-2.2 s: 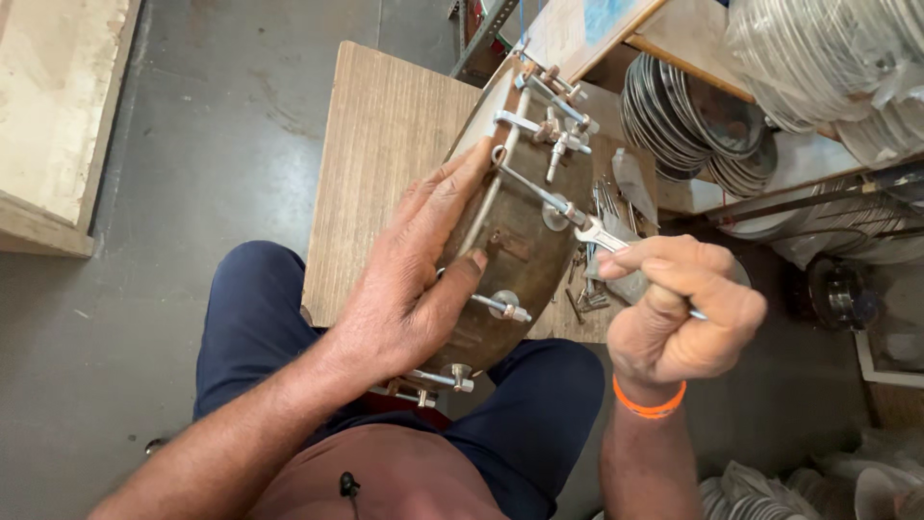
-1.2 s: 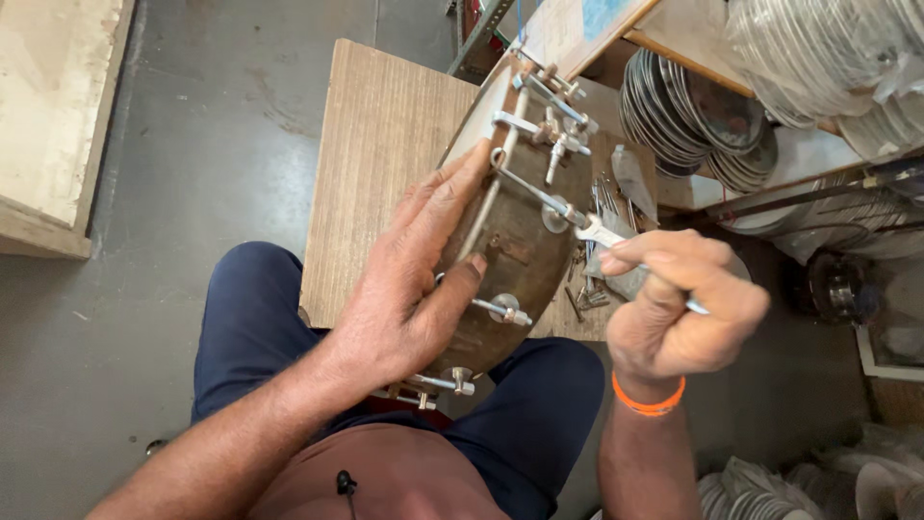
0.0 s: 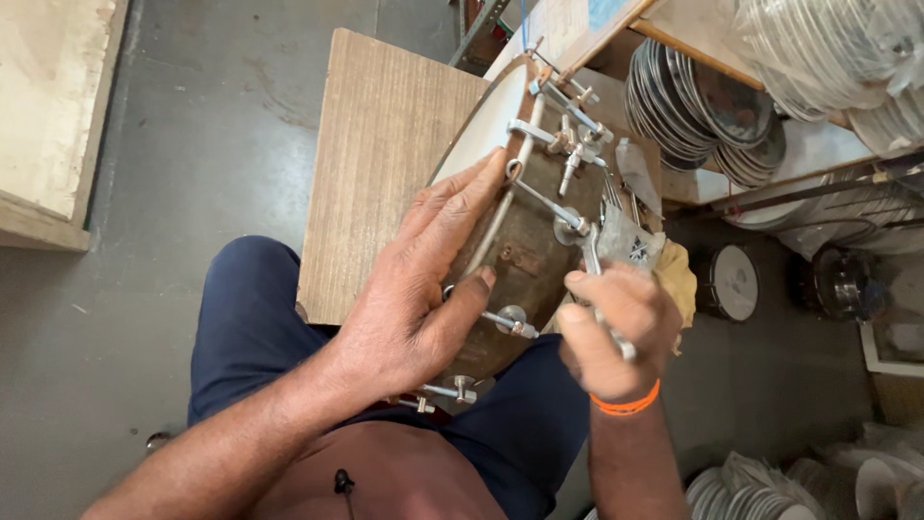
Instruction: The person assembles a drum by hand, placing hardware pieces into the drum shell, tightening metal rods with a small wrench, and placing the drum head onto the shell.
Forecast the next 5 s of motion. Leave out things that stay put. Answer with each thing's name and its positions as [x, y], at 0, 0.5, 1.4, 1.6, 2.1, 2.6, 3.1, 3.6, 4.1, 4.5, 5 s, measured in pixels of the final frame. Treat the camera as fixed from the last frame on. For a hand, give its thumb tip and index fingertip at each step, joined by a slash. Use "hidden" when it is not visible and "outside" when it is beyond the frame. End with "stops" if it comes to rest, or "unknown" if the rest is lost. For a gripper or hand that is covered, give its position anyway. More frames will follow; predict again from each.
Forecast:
snare drum with white head and metal tension rods: [502, 243] [494, 260] [491, 244] [490, 254] [503, 251] [504, 249] [498, 251] [498, 255] [486, 263] [491, 258] [490, 251]
small silver open-end wrench: [603, 296] [653, 187] [633, 193] [649, 194] [627, 284] [635, 183] [628, 281] [622, 174] [664, 300] [626, 296] [628, 273]
left hand: [476, 283]/[499, 156] [464, 277]/[480, 156] [481, 291]/[506, 164] [471, 277]/[488, 150] [478, 281]/[500, 154] stops
right hand: [571, 302]/[573, 312] [728, 139]/[703, 149] [698, 129]/[683, 146] [724, 144]/[690, 150] [597, 292]/[611, 285] [698, 117]/[668, 130] [645, 281]/[649, 279] [691, 91]/[664, 114] [715, 315]/[714, 299] [635, 294]/[648, 298] [647, 324]/[653, 291]

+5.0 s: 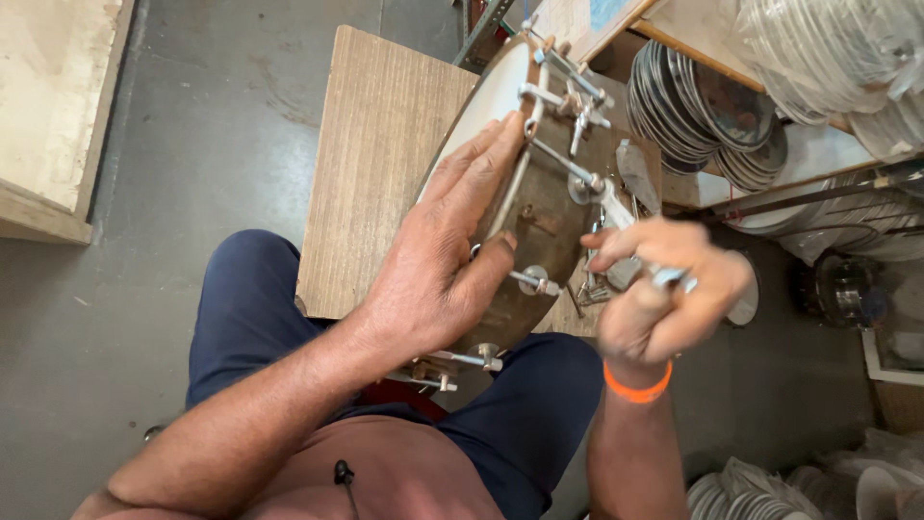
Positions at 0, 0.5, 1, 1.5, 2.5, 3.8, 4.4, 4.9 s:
small silver open-end wrench: [638, 238] [744, 175] [626, 250] [635, 174] [637, 156] [648, 170] [630, 256] [643, 173]
left hand: [495, 248]/[515, 120] [484, 250]/[508, 125] [481, 248]/[496, 120] [489, 263]/[522, 134] [492, 254]/[518, 125] [499, 273]/[533, 145] [485, 264]/[508, 128] [491, 269]/[524, 140]
right hand: [657, 286]/[662, 257] [817, 167]/[788, 171] [620, 248]/[645, 259] [683, 99]/[658, 114] [695, 64]/[664, 85] [698, 99]/[661, 98] [624, 262]/[650, 263] [698, 89]/[666, 115]

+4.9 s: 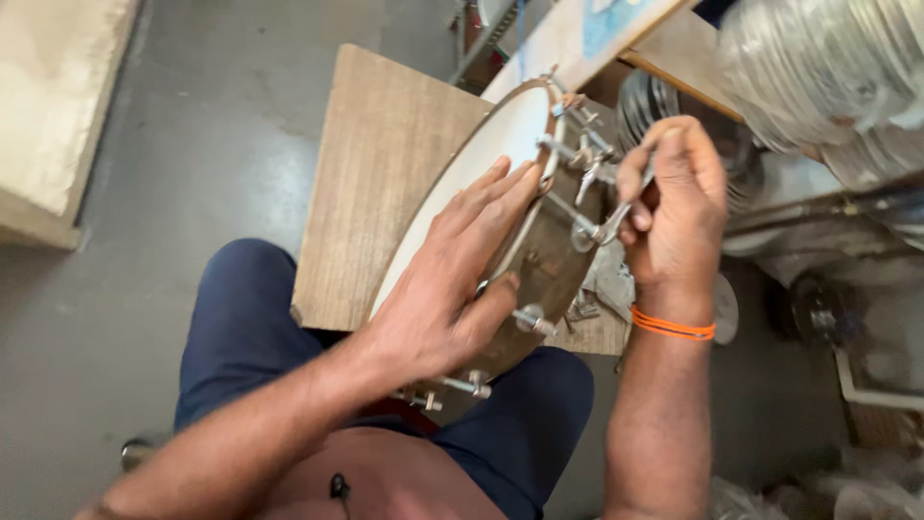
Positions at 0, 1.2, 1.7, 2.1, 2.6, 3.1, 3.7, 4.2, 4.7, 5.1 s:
snare drum with white head and metal tension rods: [495, 246] [500, 246] [511, 252] [511, 235] [508, 243] [519, 256] [515, 233] [525, 267] [528, 227] [521, 259]
small silver open-end wrench: [632, 199] [634, 190] [681, 283] [614, 270] [641, 186] [652, 289] [646, 186] [697, 317] [659, 252] [678, 218]
left hand: [493, 283]/[528, 166] [500, 286]/[535, 168] [490, 275]/[517, 153] [500, 268]/[533, 149] [512, 277]/[542, 159] [505, 285]/[539, 164] [513, 276]/[550, 160] [506, 286]/[541, 165] [511, 272]/[548, 156] [511, 296]/[552, 180]
right hand: [681, 126]/[653, 148] [670, 117]/[648, 126] [706, 296]/[734, 280] [590, 286]/[605, 293] [704, 125]/[671, 118] [679, 292]/[700, 302] [695, 115]/[670, 137] [742, 343]/[743, 316] [692, 252]/[671, 257] [765, 166]/[723, 184]

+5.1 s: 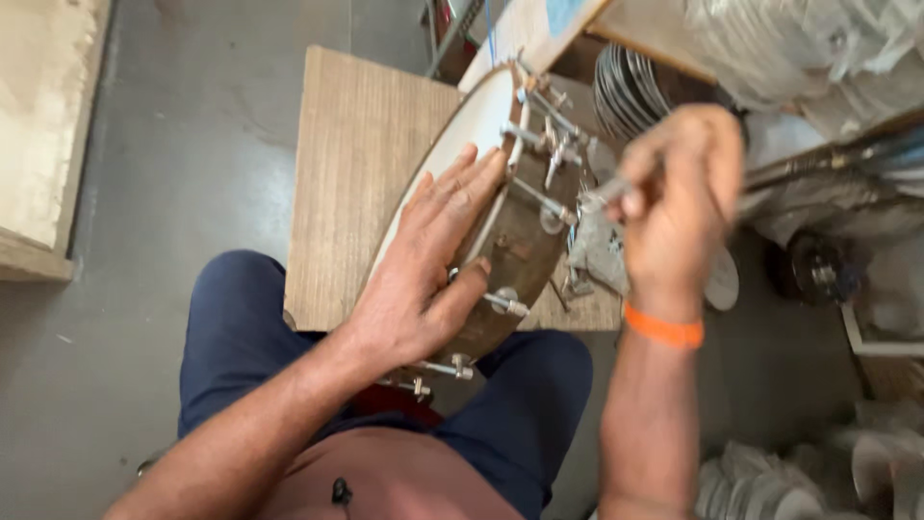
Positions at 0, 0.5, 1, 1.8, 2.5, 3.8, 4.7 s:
snare drum with white head and metal tension rods: [479, 231] [472, 231] [469, 227] [466, 220] [468, 226] [435, 207] [421, 211]
small silver open-end wrench: [632, 179] [596, 273] [601, 203] [574, 281] [678, 244] hidden [535, 255]
left hand: [475, 269]/[500, 152] [476, 279]/[510, 168] [476, 290]/[511, 180] [464, 282]/[495, 170] [472, 291]/[499, 184] [302, 202]/[310, 192] [248, 172]/[281, 165]
right hand: [707, 120]/[672, 142] [592, 284]/[604, 282] [641, 134]/[621, 151] [549, 304]/[557, 301] [736, 207]/[705, 213] [524, 253]/[526, 239] [548, 251]/[554, 240]

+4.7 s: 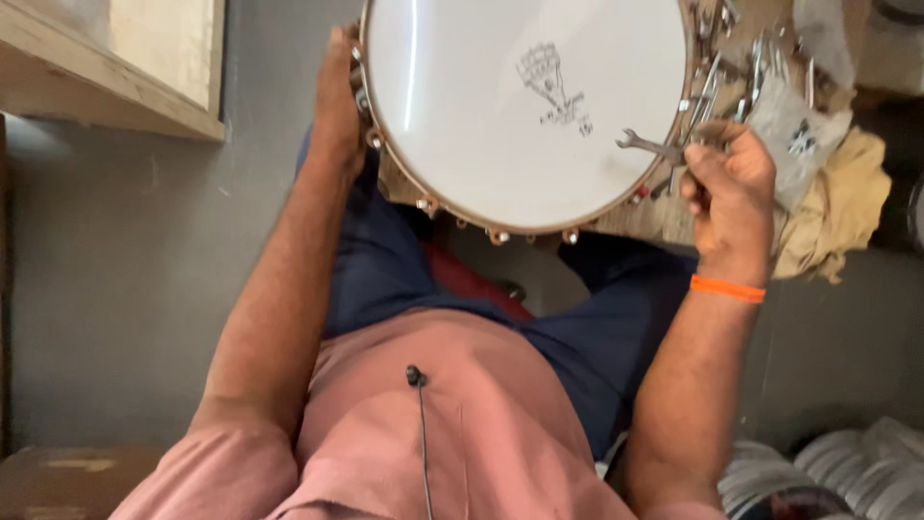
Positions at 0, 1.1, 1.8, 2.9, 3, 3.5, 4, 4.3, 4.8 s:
snare drum with white head and metal tension rods: [524, 84] [558, 66] [558, 66] [538, 70] [539, 63] [581, 81] [657, 73] [619, 88] [562, 87]
small silver open-end wrench: [676, 153] [688, 178] [710, 174] [730, 95] [732, 92] hidden hidden hidden hidden
left hand: [336, 36]/[376, 32] [356, 97]/[373, 88] [364, 112]/[374, 97] [405, 99]/[404, 93] [402, 97]/[400, 90] [438, 143]/[450, 119] [487, 151]/[546, 162] [449, 143]/[444, 166] [615, 36]/outside
right hand: [696, 148]/[709, 132] [693, 176]/[715, 152] [730, 183]/[750, 158] [740, 129]/[708, 98] [738, 114]/[709, 73] [765, 96]/[719, 72] outside outside outside

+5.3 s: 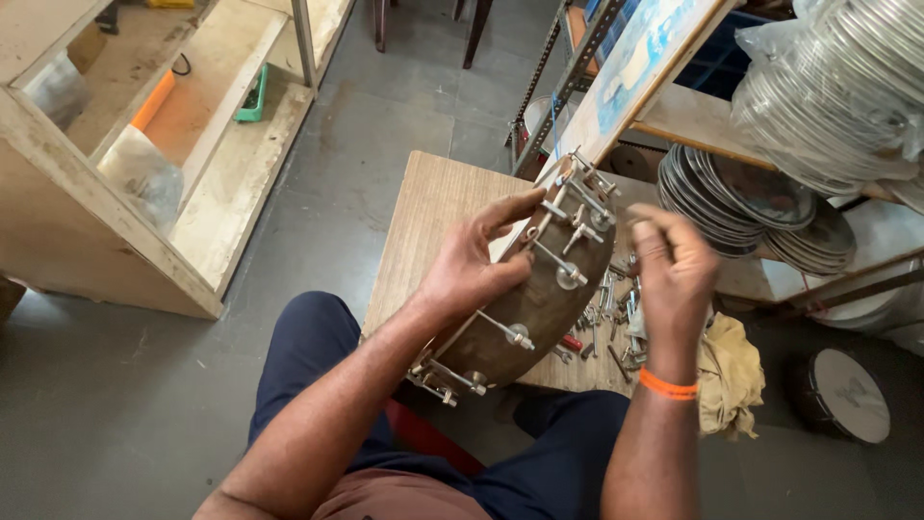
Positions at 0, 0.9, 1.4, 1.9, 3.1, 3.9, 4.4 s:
snare drum with white head and metal tension rods: [520, 285] [529, 279] [538, 277] [497, 284] [522, 286] stops
left hand: [524, 262]/[543, 184] [501, 241]/[504, 174] [506, 235]/[505, 171] [491, 235]/[488, 169] [493, 233]/[494, 167] [497, 241]/[502, 175] [500, 240]/[504, 180]
right hand: [641, 223]/[639, 206] [591, 227]/[590, 193] [583, 237]/[573, 202] [574, 240]/[553, 201] [556, 194]/[565, 187] [568, 208]/[580, 192] [570, 209]/[582, 195]

